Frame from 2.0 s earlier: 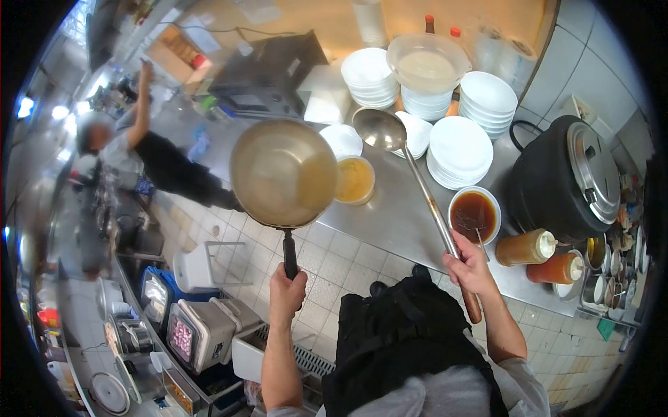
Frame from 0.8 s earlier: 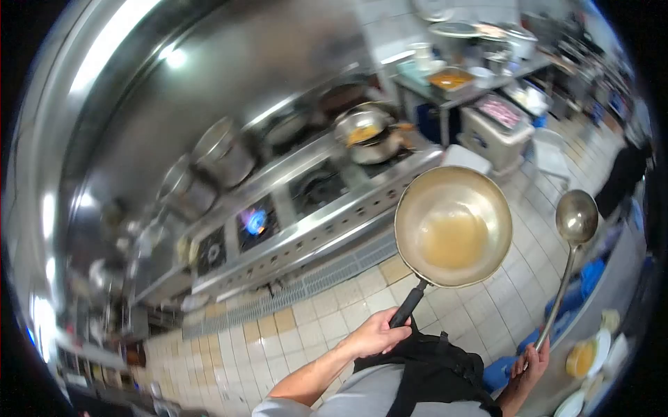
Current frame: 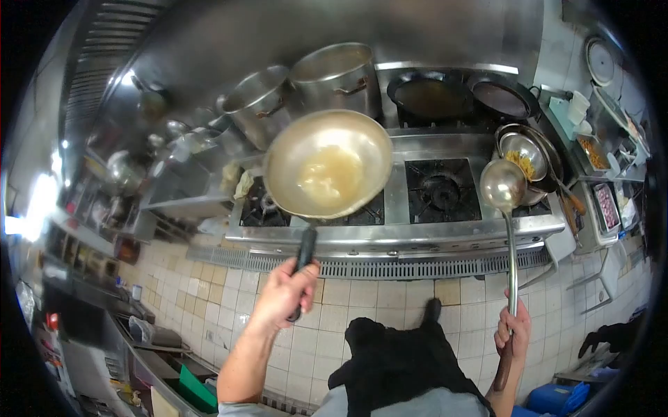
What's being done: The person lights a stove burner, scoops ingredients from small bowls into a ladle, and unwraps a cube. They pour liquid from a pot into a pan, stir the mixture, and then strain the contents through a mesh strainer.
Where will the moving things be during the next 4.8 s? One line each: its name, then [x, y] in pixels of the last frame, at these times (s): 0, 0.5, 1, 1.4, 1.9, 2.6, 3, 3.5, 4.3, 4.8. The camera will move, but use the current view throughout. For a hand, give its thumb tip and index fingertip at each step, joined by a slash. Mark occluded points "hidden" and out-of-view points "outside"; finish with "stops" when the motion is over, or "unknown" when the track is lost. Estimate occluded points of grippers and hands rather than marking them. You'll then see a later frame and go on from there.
metal frying pan with black handle: [328, 166] [280, 119] [240, 83] [231, 69] [249, 93] [342, 173] [340, 172] [340, 174] stops
long steel ladle with wooden grip: [511, 250] [462, 140] [404, 80] [399, 82] [434, 86] [402, 51] [358, 43] [347, 58] [387, 52] [439, 64]
left hand: [317, 269]/[318, 268] [282, 190]/[282, 190] [228, 137]/[230, 138] [215, 115]/[210, 112] [250, 163]/[246, 166] [329, 232]/[324, 238] [321, 222]/[316, 226] [319, 224]/[318, 224] [320, 232]/[307, 230] [327, 79]/[320, 74]
right hand: [510, 314]/[511, 292] [483, 192]/[478, 177] [423, 119]/[424, 110] [402, 124]/[413, 114] [443, 135]/[454, 125] [424, 74]/[427, 67] [365, 47]/[362, 48] [349, 60]/[351, 63] [397, 69]/[398, 59] [452, 95]/[453, 85]

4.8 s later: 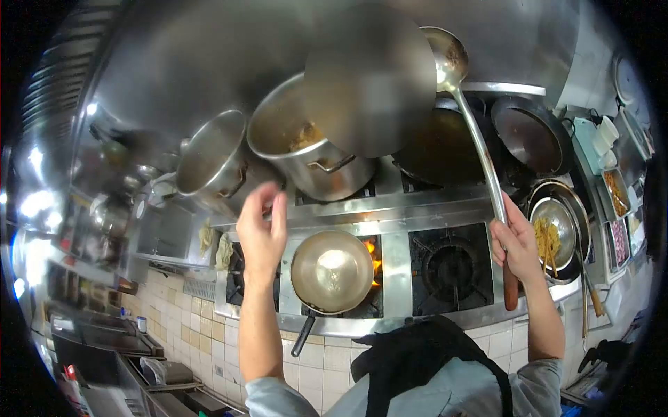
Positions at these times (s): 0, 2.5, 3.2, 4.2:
long steel ladle with wooden grip: [481, 146] [335, 117] [333, 86] [359, 262]
left hand: [284, 199]/[271, 187] [258, 373]/[238, 371] [272, 370]/[256, 368] [294, 353]/[291, 349]
right hand: [497, 224]/[499, 189] [357, 106]/[358, 111] [376, 66]/[370, 69] [388, 261]/[378, 253]

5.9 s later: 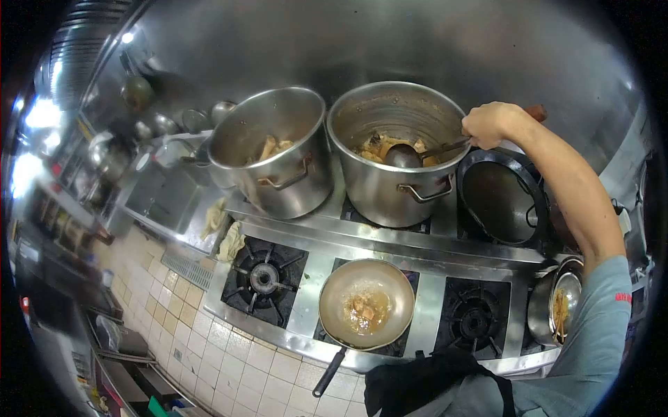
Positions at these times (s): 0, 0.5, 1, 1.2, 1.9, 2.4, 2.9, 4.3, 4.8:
long steel ladle with wooden grip: [454, 146] [454, 143] [453, 139] [473, 129] [474, 231] [425, 314] [441, 284] hidden hidden

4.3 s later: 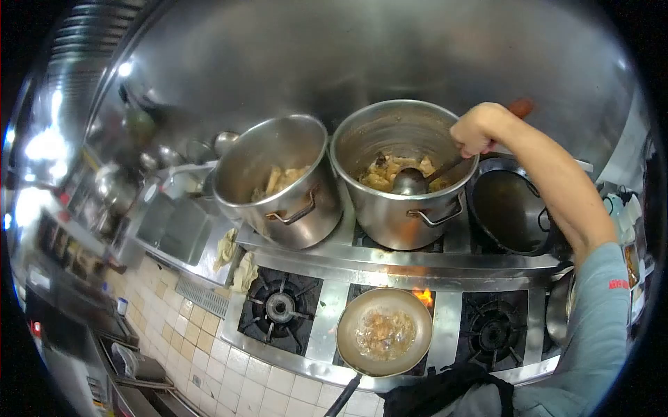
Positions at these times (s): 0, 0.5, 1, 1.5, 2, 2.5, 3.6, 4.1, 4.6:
long steel ladle with wooden grip: hidden hidden [466, 163] [511, 152] [478, 282] [447, 327] [479, 145] [427, 180] [438, 169]

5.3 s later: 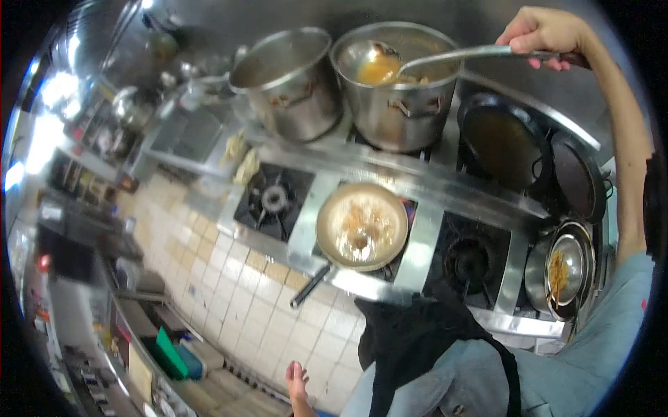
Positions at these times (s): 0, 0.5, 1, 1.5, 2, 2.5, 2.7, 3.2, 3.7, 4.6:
long steel ladle with wooden grip: [462, 53] [422, 209] [383, 256] [367, 281] [314, 262] [320, 262] [322, 262] [330, 260] [362, 301] [354, 292]
round mesh strainer with wire handle: [217, 66] [217, 66] [217, 66] [217, 66] [217, 66] [218, 67] [247, 84] [175, 54] [340, 162] [354, 215]
left hand: [297, 366]/[294, 365] [283, 336]/[267, 326] [288, 292]/[286, 274] [229, 224]/[226, 212] [197, 97]/[194, 88] [210, 99]/[208, 98] [193, 97]/[187, 96] [157, 144]/[161, 139] [220, 228]/[230, 210] [268, 234]/[281, 227]
right hand: [516, 47]/[505, 46] [462, 207]/[453, 201] [410, 291]/[412, 276] [375, 321]/[383, 303] [299, 293]/[302, 289] [289, 288]/[308, 286] [289, 291]/[311, 290] [292, 298]/[314, 297] [327, 344]/[349, 336] [328, 324]/[348, 317]

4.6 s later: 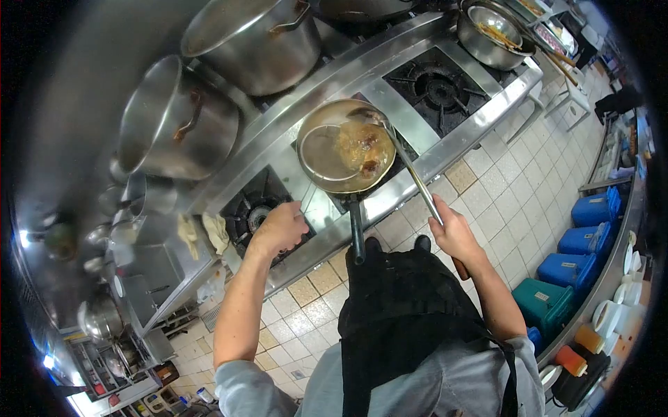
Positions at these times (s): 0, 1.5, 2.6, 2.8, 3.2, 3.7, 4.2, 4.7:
long steel ladle with wooden grip: [413, 175] [400, 196] [428, 173] [425, 176] [423, 187] [432, 186] [434, 180] [430, 183]
round mesh strainer with wire handle: [331, 152] [340, 156] [322, 141] [283, 86] outside outside [297, 111] [330, 157]
left hand: [300, 222]/[300, 209] [339, 229]/[339, 221] [307, 249]/[313, 235] [243, 253]/[255, 229] [141, 71]/[154, 61] [166, 74]/[165, 55] [263, 221]/[258, 194] [302, 225]/[300, 206]
right hand: [432, 220]/[435, 197] [416, 237]/[417, 218] [447, 245]/[450, 220] [445, 246]/[448, 222] [444, 255]/[448, 230] [452, 259]/[455, 237] [450, 242]/[452, 220] [448, 248]/[450, 225]

